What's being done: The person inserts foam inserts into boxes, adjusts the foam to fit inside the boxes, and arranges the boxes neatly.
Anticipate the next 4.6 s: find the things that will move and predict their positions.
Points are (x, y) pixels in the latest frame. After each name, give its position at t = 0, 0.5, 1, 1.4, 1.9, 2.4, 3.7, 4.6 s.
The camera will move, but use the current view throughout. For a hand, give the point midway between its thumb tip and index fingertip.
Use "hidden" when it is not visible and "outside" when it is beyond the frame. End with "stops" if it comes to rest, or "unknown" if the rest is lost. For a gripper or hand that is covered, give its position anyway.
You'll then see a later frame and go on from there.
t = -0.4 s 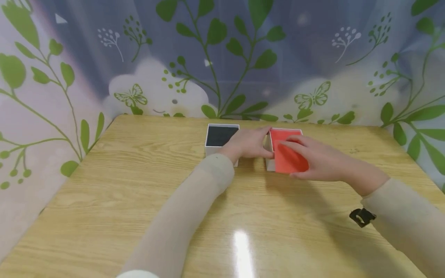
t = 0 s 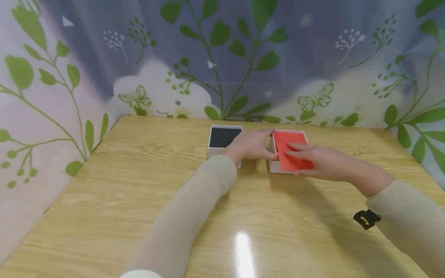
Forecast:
red foam insert: (295, 153) (291, 147) (291, 145) (291, 144) stops
right hand: (286, 163) (287, 160) (287, 157) (285, 155) (284, 154) (288, 154) (283, 150) (284, 157)

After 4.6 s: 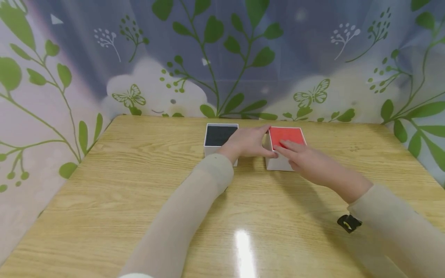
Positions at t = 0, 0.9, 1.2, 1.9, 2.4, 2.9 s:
right hand: (280, 154) (293, 156) (293, 157) (284, 149) (281, 149) (278, 148)

